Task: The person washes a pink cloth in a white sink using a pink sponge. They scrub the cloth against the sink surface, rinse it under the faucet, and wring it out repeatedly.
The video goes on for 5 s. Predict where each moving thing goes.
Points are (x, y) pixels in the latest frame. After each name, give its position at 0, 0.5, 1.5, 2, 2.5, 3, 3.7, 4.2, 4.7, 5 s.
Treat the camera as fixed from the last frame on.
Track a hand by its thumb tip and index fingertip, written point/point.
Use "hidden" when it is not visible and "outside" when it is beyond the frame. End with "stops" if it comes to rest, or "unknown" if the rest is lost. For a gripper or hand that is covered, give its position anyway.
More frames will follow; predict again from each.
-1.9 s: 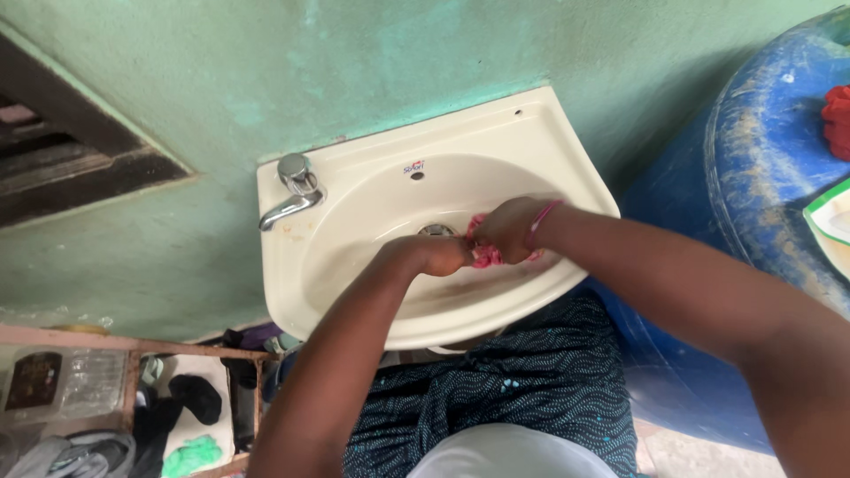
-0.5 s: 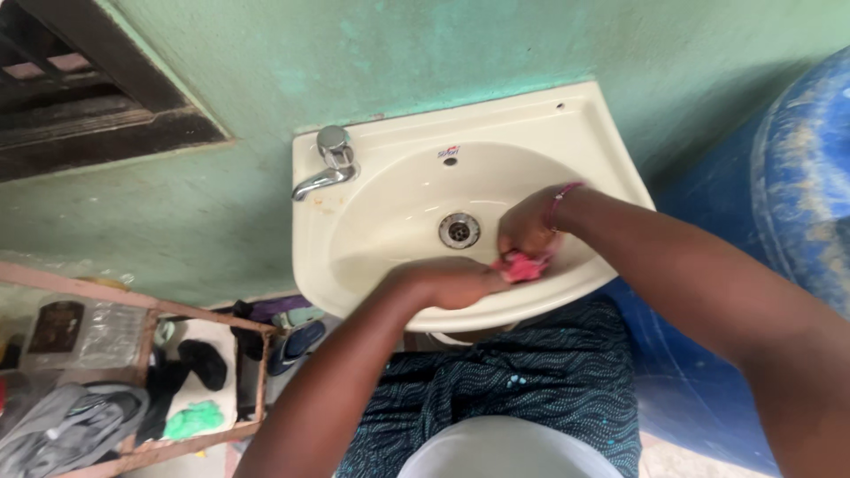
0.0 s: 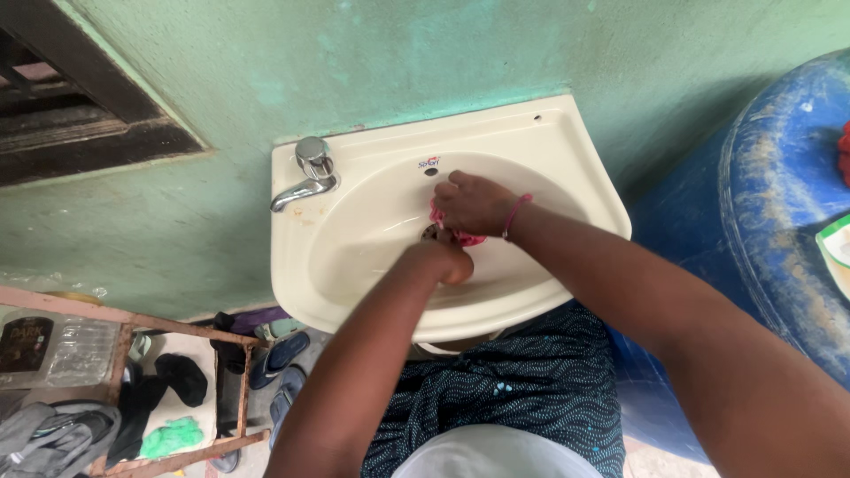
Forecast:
pink cloth: (458, 231) (511, 264) (443, 218) (477, 245) (470, 254) (426, 218) (445, 225) (394, 248) (449, 195) (468, 176)
left hand: (459, 260)/(442, 223) (506, 272)/(487, 282) (420, 242)/(398, 172) (456, 258)/(455, 233) (467, 296)/(465, 257) (417, 271)/(396, 242) (441, 266)/(429, 237) (395, 297)/(408, 271) (470, 247)/(454, 217) (456, 244)/(463, 202)
right hand: (459, 221)/(465, 221) (528, 266)/(519, 265) (460, 196)/(452, 179) (520, 239)/(493, 216) (488, 288)/(463, 268) (463, 232)/(436, 227) (499, 241)/(485, 239) (430, 265)/(404, 267) (495, 199)/(466, 186) (504, 198)/(476, 171)

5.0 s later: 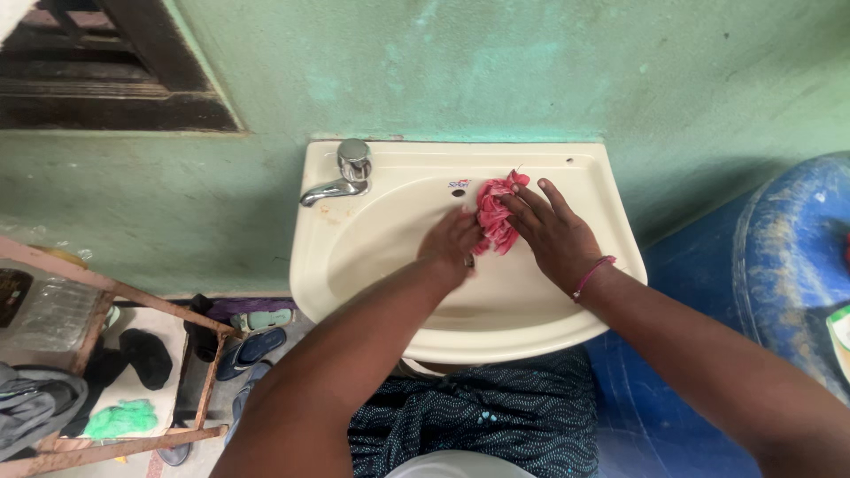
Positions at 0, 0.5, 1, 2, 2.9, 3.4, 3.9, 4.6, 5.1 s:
pink cloth: (497, 212) (404, 195) (386, 185) (556, 174) (441, 233) (420, 262) (445, 262) (401, 288) (457, 333)
left hand: (472, 275)/(484, 236) (364, 247)/(383, 206) (385, 240)/(377, 209) (519, 186)/(521, 171) (405, 245)/(414, 228) (386, 291)/(390, 270) (408, 261)/(418, 251) (374, 277)/(373, 265) (406, 340)/(403, 343)
right hand: (530, 240)/(507, 210) (437, 245)/(414, 199) (411, 235)/(416, 221) (567, 195)/(572, 167) (464, 248)/(451, 224) (431, 306)/(406, 284) (484, 271)/(479, 272) (405, 274)/(385, 258) (480, 336)/(466, 332)

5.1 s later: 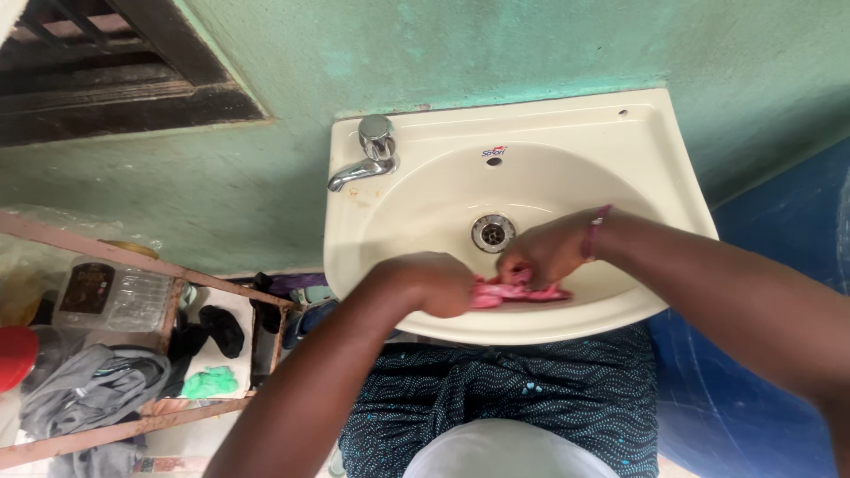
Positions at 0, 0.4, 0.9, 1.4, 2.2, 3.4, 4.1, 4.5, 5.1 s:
pink cloth: (511, 291) (520, 190) (504, 227) (480, 284) (549, 223) (451, 246) (429, 226) (444, 281) (468, 277)
left hand: (458, 299)/(455, 301) (475, 243)/(482, 225) (487, 218)/(493, 212) (470, 275)/(456, 281) (515, 244)/(540, 216) (428, 247)/(430, 239) (428, 217)/(417, 191) (419, 291)/(414, 276) (453, 270)/(421, 300)
right hand: (536, 294)/(520, 289) (505, 226)/(512, 224) (542, 235)/(533, 232) (514, 295)/(494, 292) (584, 252)/(582, 237) (467, 243)/(449, 231) (422, 218)/(419, 192) (429, 283)/(431, 276) (474, 283)/(474, 279)

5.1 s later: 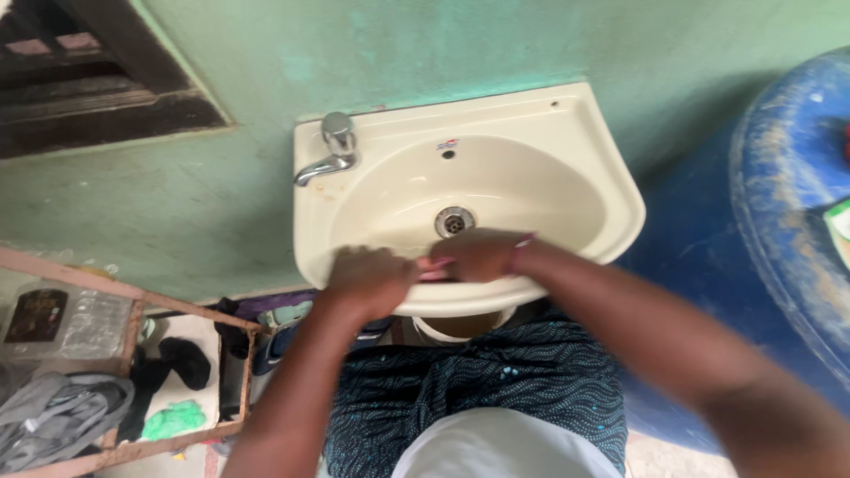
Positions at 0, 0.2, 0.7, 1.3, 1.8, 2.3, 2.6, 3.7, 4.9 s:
pink cloth: (433, 271) (392, 272) (558, 242) (375, 265) (555, 255) (406, 266) (381, 281) (338, 269) (346, 281)
left hand: (418, 263)/(392, 296) (385, 280)/(379, 266) (562, 291)/(536, 260) (364, 288)/(363, 263) (559, 321)/(539, 268) (362, 280)/(375, 269) (360, 261)/(356, 255) (328, 279)/(336, 252) (361, 299)/(344, 263)
right hand: (438, 275)/(439, 274) (396, 291)/(406, 293) (564, 294)/(554, 238) (398, 347)/(390, 279) (589, 279)/(582, 275) (459, 288)/(435, 265) (379, 298)/(385, 289) (376, 335)/(346, 277) (384, 321)/(367, 273)

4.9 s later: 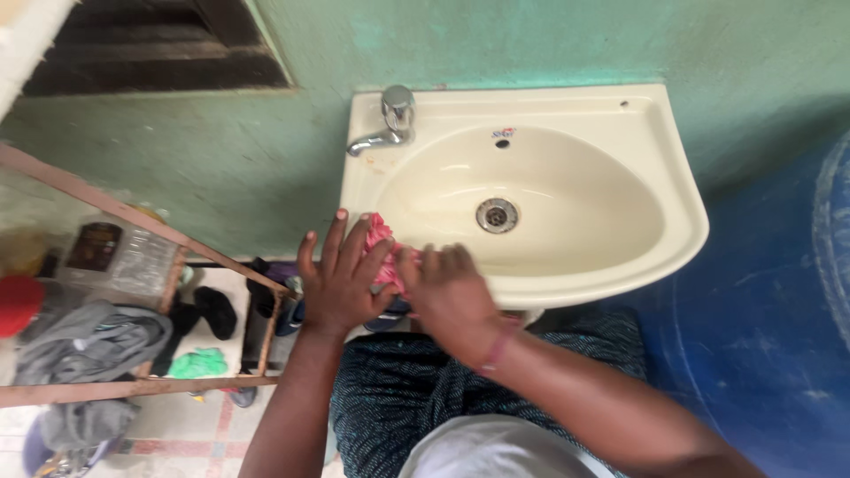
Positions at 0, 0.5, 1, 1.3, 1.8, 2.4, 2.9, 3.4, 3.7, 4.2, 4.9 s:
pink cloth: (386, 256) (441, 271) (527, 289) (400, 253) (333, 214) (416, 288) (543, 296) (414, 256) (497, 279) (701, 247) (419, 252)
left hand: (399, 276)/(386, 238) (451, 293)/(449, 265) (519, 309)/(519, 267) (399, 259)/(384, 225) (331, 215)/(305, 179) (440, 307)/(397, 281) (527, 308)/(515, 258) (398, 263)/(405, 236) (485, 289)/(484, 249) (667, 267)/(664, 231) (418, 255)/(410, 231)
right hand: (418, 302)/(409, 251) (481, 325)/(465, 277) (541, 319)/(539, 274) (430, 298)/(423, 253) (343, 253)/(327, 190) (452, 324)/(415, 294) (548, 313)/(548, 280) (425, 281)/(439, 261) (518, 321)/(516, 273) (707, 244)/(697, 228) (432, 274)/(447, 262)

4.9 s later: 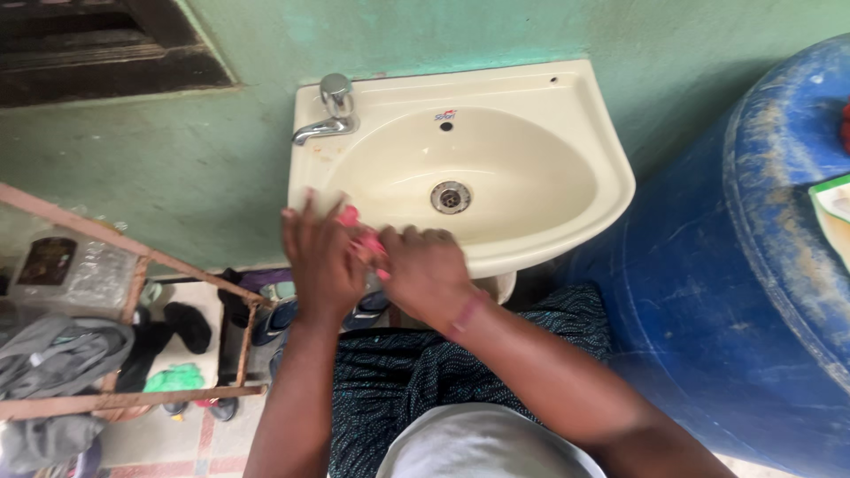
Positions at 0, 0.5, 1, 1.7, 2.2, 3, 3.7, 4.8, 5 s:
pink cloth: (365, 242) (415, 255) (573, 234) (499, 248) (356, 245) (556, 237) (363, 249) (336, 260) (381, 271)
left hand: (364, 244)/(356, 223) (429, 267)/(406, 234) (559, 253)/(550, 229) (476, 260)/(482, 227) (350, 239)/(339, 229) (552, 255)/(530, 241) (352, 232)/(344, 215) (342, 252)/(328, 258) (385, 273)/(370, 270)
right hand: (379, 261)/(394, 249) (433, 277)/(429, 241) (588, 222)/(582, 220) (519, 260)/(522, 214) (373, 272)/(381, 232) (574, 248)/(567, 229) (375, 247)/(371, 244) (355, 257)/(363, 250) (410, 285)/(404, 267)

